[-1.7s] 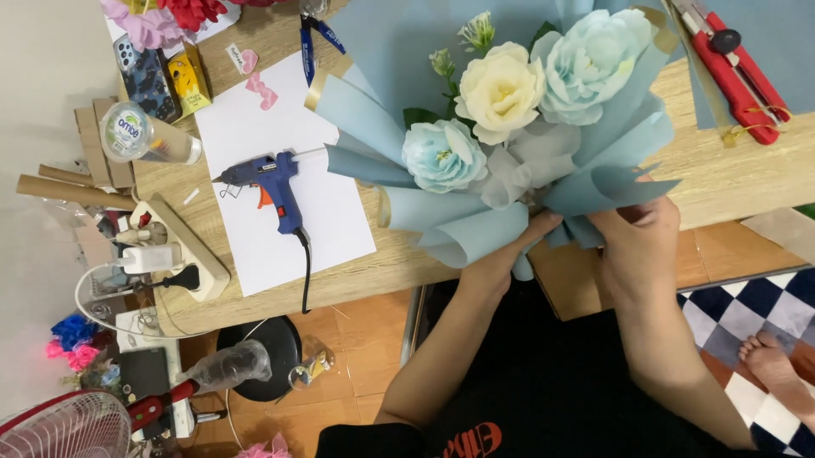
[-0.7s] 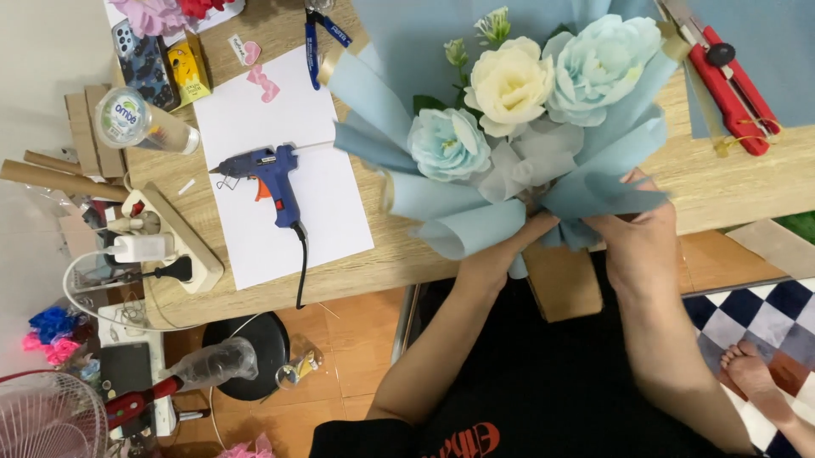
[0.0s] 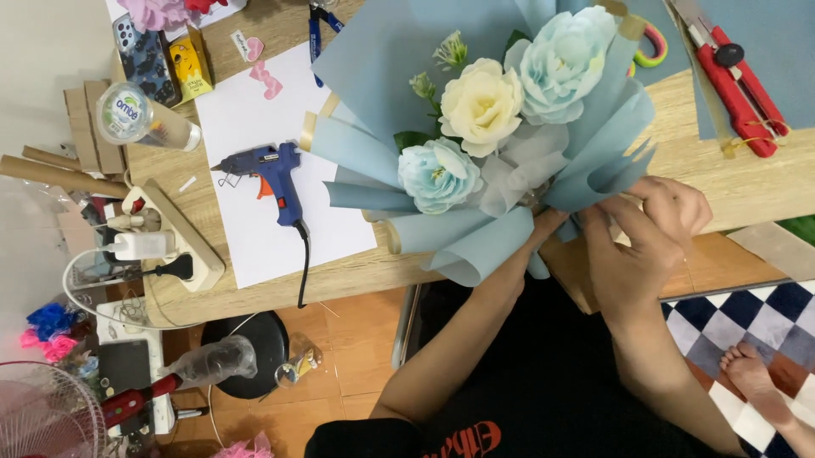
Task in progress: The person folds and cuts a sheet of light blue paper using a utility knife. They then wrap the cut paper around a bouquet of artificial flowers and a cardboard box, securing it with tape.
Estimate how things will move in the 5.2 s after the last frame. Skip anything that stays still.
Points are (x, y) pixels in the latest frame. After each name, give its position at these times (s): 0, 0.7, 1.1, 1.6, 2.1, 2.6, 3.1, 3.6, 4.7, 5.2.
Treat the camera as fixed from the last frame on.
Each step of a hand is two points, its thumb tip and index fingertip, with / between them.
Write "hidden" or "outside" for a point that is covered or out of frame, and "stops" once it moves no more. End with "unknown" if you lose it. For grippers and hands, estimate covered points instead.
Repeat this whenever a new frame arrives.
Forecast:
blue-wrapped artificial flower bouquet on cardboard box: (503, 159) (509, 151) (581, 114) (573, 111) (555, 111) (529, 122) (542, 105) (494, 110) (460, 79) (460, 79)
small folded light blue paper: (596, 182) (590, 185) (644, 167) (649, 168) (640, 152) (616, 152) (619, 150) (562, 137) (673, 44) (621, 55)
left hand: (572, 202)/(552, 178) (574, 210)/(559, 179) (593, 189)/(578, 156) (604, 191)/(593, 171) (604, 187)/(590, 154) (591, 185)/(574, 151) (579, 182)/(546, 140) (570, 153)/(505, 150) (658, 88)/(602, 33) (613, 86)/(570, 11)
right hand: (590, 185)/(591, 207) (585, 190)/(596, 213) (623, 169)/(630, 189) (628, 181)/(638, 199) (627, 170)/(629, 191) (616, 174)/(622, 172) (603, 175)/(617, 172) (558, 173)/(576, 169) (667, 88)/(690, 81) outside

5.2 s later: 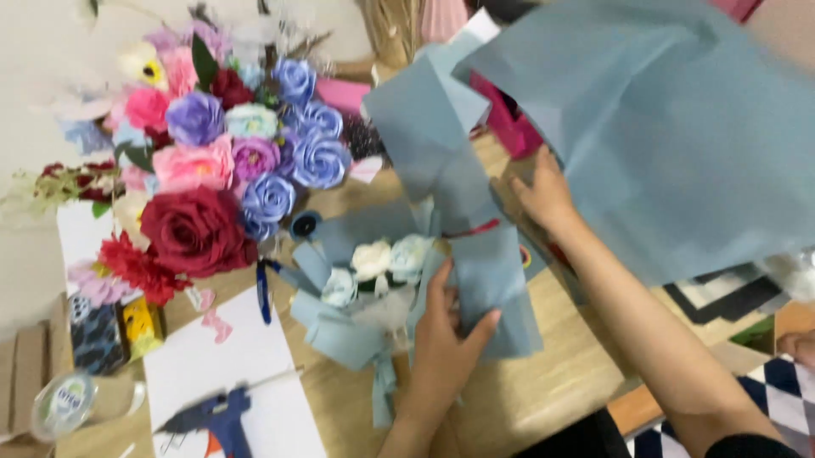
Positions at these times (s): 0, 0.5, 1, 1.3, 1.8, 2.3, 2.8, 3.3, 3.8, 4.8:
small folded light blue paper: (494, 290) (474, 294) (438, 299) (487, 358) (490, 377) (580, 392) (579, 430) (579, 411) (577, 392) (587, 382)
pink tape dispenser: (507, 118) (494, 106) (542, 235) (558, 255) (537, 264) (544, 301) stops
left hand: (496, 315)/(451, 262) (473, 313)/(435, 262) (438, 324)/(402, 276) (483, 384)/(450, 329) (491, 409)/(455, 346) outside/(525, 394) (569, 454)/(551, 411) (570, 426)/(562, 399) (556, 418)/(547, 403) (556, 424)/(548, 407)
right hand: (513, 178)/(542, 143) (494, 140)/(529, 123) (562, 292)/(607, 268) (578, 311)/(626, 290) (557, 313)/(599, 291) (591, 407)/(585, 381) (586, 442)/(579, 420) (588, 427)/(584, 408) (587, 411)/(582, 390) (577, 414)/(575, 393)

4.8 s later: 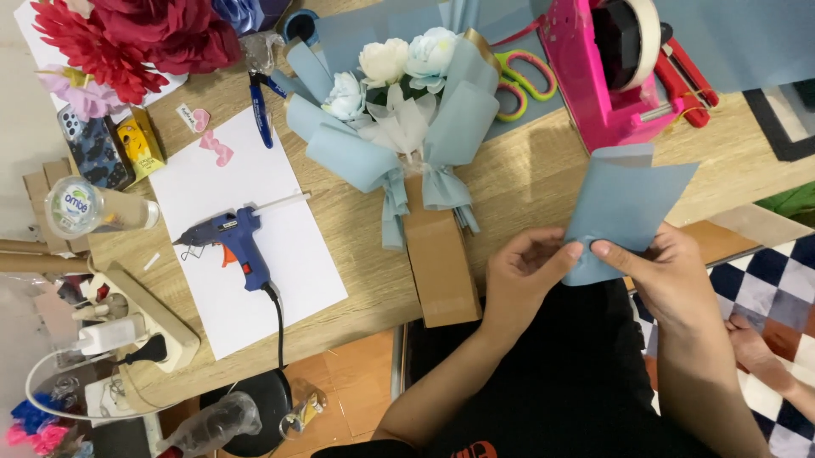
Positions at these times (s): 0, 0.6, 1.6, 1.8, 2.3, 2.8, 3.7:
small folded light blue paper: (621, 214) (631, 222) (660, 249) (664, 261) (639, 240) (658, 237) (650, 235)
left hand: (576, 250)/(570, 236) (572, 253)/(572, 246) (593, 261)/(589, 243) (594, 261)/(595, 240) (585, 244)/(580, 235) (591, 248)/(588, 252) (589, 259)/(584, 247)
right hand: (599, 248)/(601, 229) (594, 252)/(602, 243) (595, 255)/(608, 246) (604, 258)/(608, 240) (638, 271)/(677, 224) (637, 258)/(643, 253) (780, 183)/(773, 191)

